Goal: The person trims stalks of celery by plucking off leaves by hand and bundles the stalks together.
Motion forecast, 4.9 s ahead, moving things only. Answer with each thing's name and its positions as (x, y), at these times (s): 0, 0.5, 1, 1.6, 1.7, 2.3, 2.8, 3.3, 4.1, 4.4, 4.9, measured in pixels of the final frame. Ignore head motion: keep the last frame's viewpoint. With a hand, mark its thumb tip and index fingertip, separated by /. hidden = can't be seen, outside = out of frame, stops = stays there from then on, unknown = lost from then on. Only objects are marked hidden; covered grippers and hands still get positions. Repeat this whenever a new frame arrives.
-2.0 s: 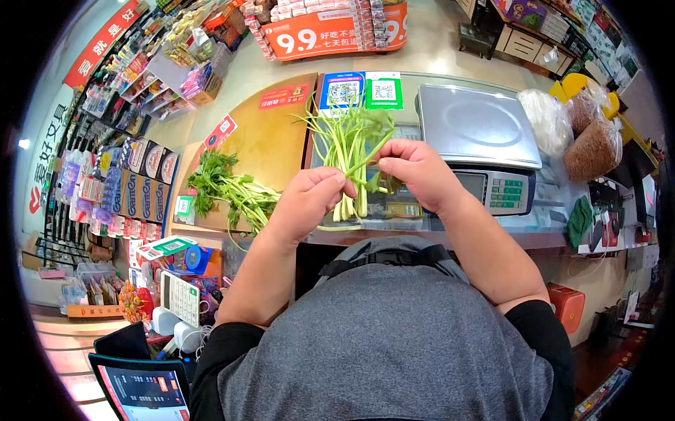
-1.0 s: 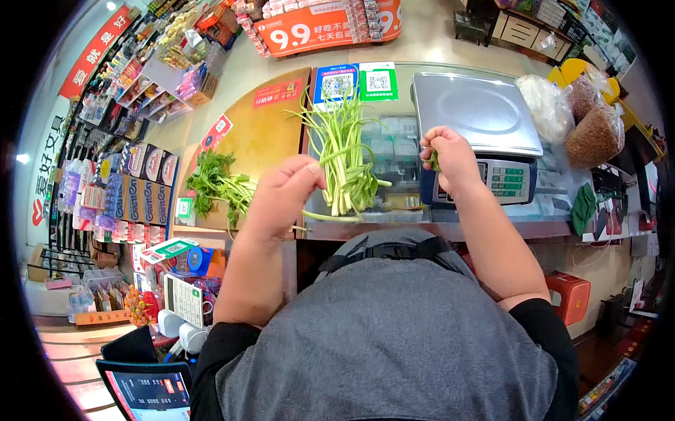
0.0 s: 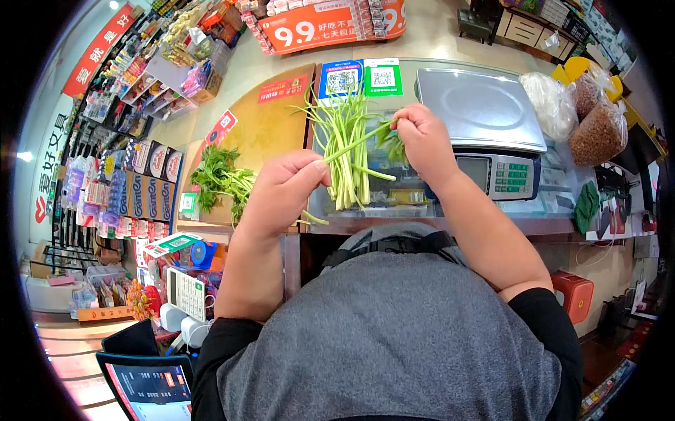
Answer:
celery stalk: (322, 162) (197, 130) (198, 113) (317, 140) (312, 138) (336, 146) hidden hidden hidden hidden hidden
celery stalk: hidden hidden hidden hidden hidden hidden (246, 187) (255, 184) (137, 174) (183, 177) (292, 173)
handful of celery leaves: (399, 145) (407, 170) (388, 217) (381, 208) (377, 208) (432, 175) (469, 200) (450, 200) (440, 195) (403, 191) (348, 200)
left hand: (323, 163)/(323, 185) (179, 101)/(194, 117) (159, 72)/(171, 78) (320, 126)/(340, 141) (315, 124)/(336, 138) (345, 146)/(344, 152) (274, 181)/(272, 180) (282, 185)/(278, 180) (126, 178)/(124, 172) (186, 159)/(184, 151) (298, 203)/(304, 185)
right hand: (400, 123)/(393, 124) (409, 139)/(416, 151) (353, 207)/(346, 212) (364, 171)/(356, 175) (365, 164)/(355, 172) (434, 140)/(435, 150) (463, 159)/(454, 161) (443, 158)/(433, 166) (431, 156)/(423, 166) (381, 154)/(372, 168) (310, 172)/(312, 183)

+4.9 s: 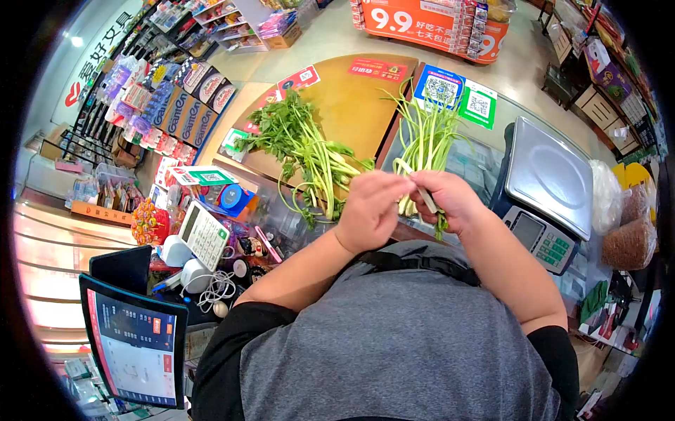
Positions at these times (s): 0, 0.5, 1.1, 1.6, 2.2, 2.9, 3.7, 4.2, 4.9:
celery stalk: (401, 168) (376, 174) (459, 204) (471, 224) (468, 224) (453, 213) (438, 201) (430, 152) hidden
handful of celery leaves: (439, 218) (468, 206) (506, 189) (500, 222) (507, 223) (513, 225) (508, 227) (505, 228) (513, 233)
left hand: (392, 200)/(411, 187) (342, 135)/(356, 132) (468, 182)/(477, 187) (480, 212)/(488, 222) (471, 225)/(472, 236) (462, 203)/(460, 220) (455, 191)/(453, 210) (452, 101)/(444, 92) (324, 170)/(313, 173)
right hand: (413, 174)/(410, 186) (435, 237)/(437, 236) (488, 187)/(488, 162) (487, 228)/(475, 206) (487, 225)/(486, 224) (518, 203)/(514, 205) (480, 199)/(477, 198) (517, 203)/(515, 206) (524, 211)/(520, 215)

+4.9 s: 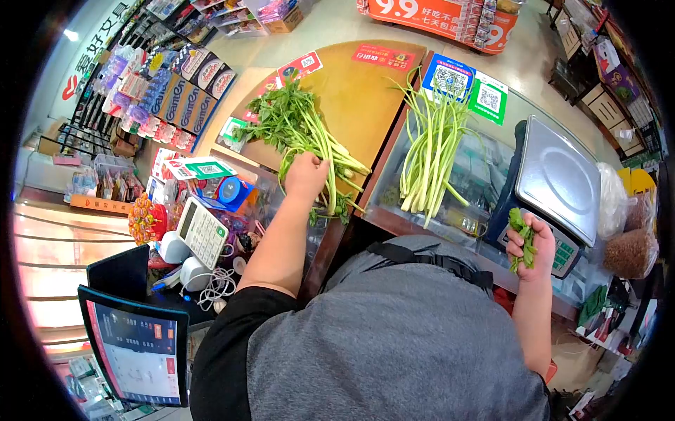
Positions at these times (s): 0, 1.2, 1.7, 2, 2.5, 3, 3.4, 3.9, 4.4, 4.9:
branched leafy celery plant: (314, 147) (286, 129) (351, 93) (506, 146) (535, 143) (461, 105) (481, 115) (500, 128) (502, 122) (494, 125)
handful of celery leaves: (522, 240) (514, 256) (462, 243) (526, 299) (570, 345) (587, 365) (559, 375) (549, 365) (536, 360) hidden
thin celery sprig: hidden hidden (422, 185) (469, 205) (526, 234) (587, 332) (559, 350) (551, 352) hidden hidden
left hand: (327, 163)/(315, 167) (274, 126)/(281, 115) (325, 93)/(336, 70) (428, 105)/(436, 86) (485, 103)/(490, 91) (424, 101)/(435, 94) (454, 113)/(456, 107) (482, 132)/(478, 121) (485, 128)/(482, 122) (476, 131)/(473, 121)
right hand: (534, 218)/(530, 223) (522, 216)/(516, 229) (442, 199)/(429, 168) (454, 213)/(467, 207) (528, 243)/(535, 243) (609, 356)/(605, 357) (575, 372)/(573, 370) (562, 366)/(559, 363) (544, 364)/(541, 358) (556, 366)/(550, 358)

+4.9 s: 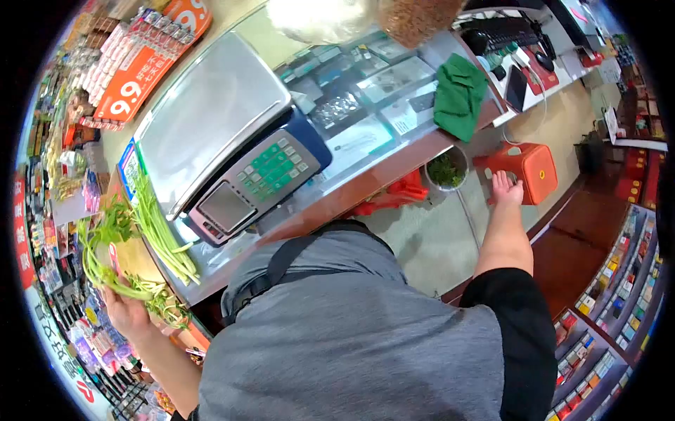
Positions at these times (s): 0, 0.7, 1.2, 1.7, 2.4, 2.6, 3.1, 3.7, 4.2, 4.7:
branched leafy celery plant: (100, 274) (108, 304) (105, 311) (108, 303) (117, 305) (116, 304) (117, 302) (116, 294) stops
left hand: (105, 285)/(105, 272) (113, 314)/(110, 306) (112, 321)/(108, 315) (117, 320)/(113, 313) (118, 310)/(114, 301) (118, 311)/(115, 304) (121, 311)/(118, 305) (128, 315)/(124, 307) stops
right hand: (521, 179)/(507, 176) (130, 318)/(118, 306) (127, 319)/(124, 314) (138, 319)/(135, 310) (134, 312)/(133, 307) (136, 310)/(137, 303) (138, 294)/(134, 295) (145, 311)/(146, 300) (127, 274)/(124, 267) (131, 288)/(126, 286)

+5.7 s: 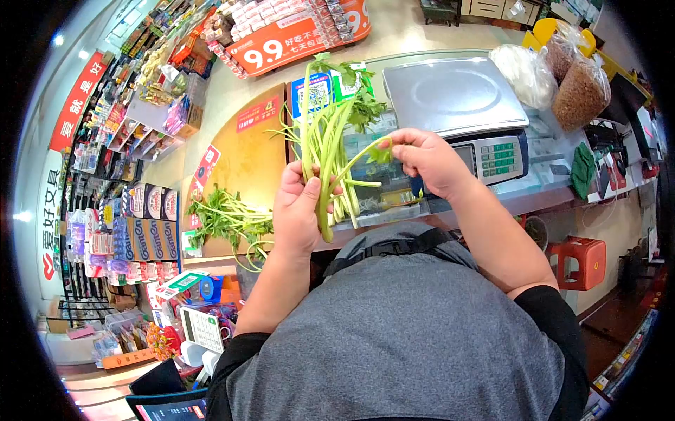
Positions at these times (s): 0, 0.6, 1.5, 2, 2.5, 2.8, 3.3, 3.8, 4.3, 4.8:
branched leafy celery plant: (322, 158) (317, 162) (309, 170) (315, 170) (363, 167) (339, 169) (358, 165) (354, 173) (342, 163) (336, 167)
handful of celery leaves: hidden (413, 154) (419, 169) (422, 177) hidden hidden hidden (382, 195) (400, 187) (427, 154)
left hand: (314, 177)/(315, 166) (308, 178)/(309, 170) (302, 188)/(302, 180) (303, 201)/(302, 191) (335, 226)/(335, 206) (344, 182)/(352, 174) (362, 174)/(365, 172) (353, 177)/(354, 176) (323, 161)/(329, 163) (338, 169)/(334, 168)
right hand: (393, 155)/(385, 151) (406, 153)/(403, 154) (423, 197)/(421, 192) (425, 158)/(425, 164) (368, 179)/(350, 169) (349, 203)/(335, 200) (366, 171)/(370, 177) (370, 171)/(371, 172) (393, 164)/(394, 162) (417, 141)/(417, 134)

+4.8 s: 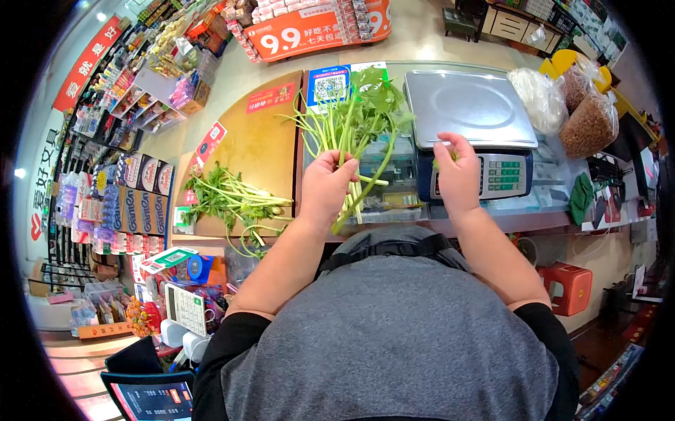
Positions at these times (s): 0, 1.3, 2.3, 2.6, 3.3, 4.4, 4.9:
branched leafy celery plant: (353, 158) (379, 169) (371, 168) (372, 167) (370, 164) (377, 160) (383, 152)
handful of celery leaves: (444, 159) hidden (443, 158) (411, 169) hidden (426, 183) hidden
left hand: (356, 160)/(351, 159) (378, 172)/(376, 173) (370, 171)/(368, 171) (369, 169)/(365, 174) (371, 165)/(371, 173) (374, 168)/(374, 167) (389, 150)/(396, 148)
right hand: (436, 145)/(437, 139) (396, 169)/(399, 165) (448, 140)/(445, 139) (409, 157)/(403, 158) (400, 163)/(399, 156) (425, 165)/(419, 169) (383, 178)/(382, 179)

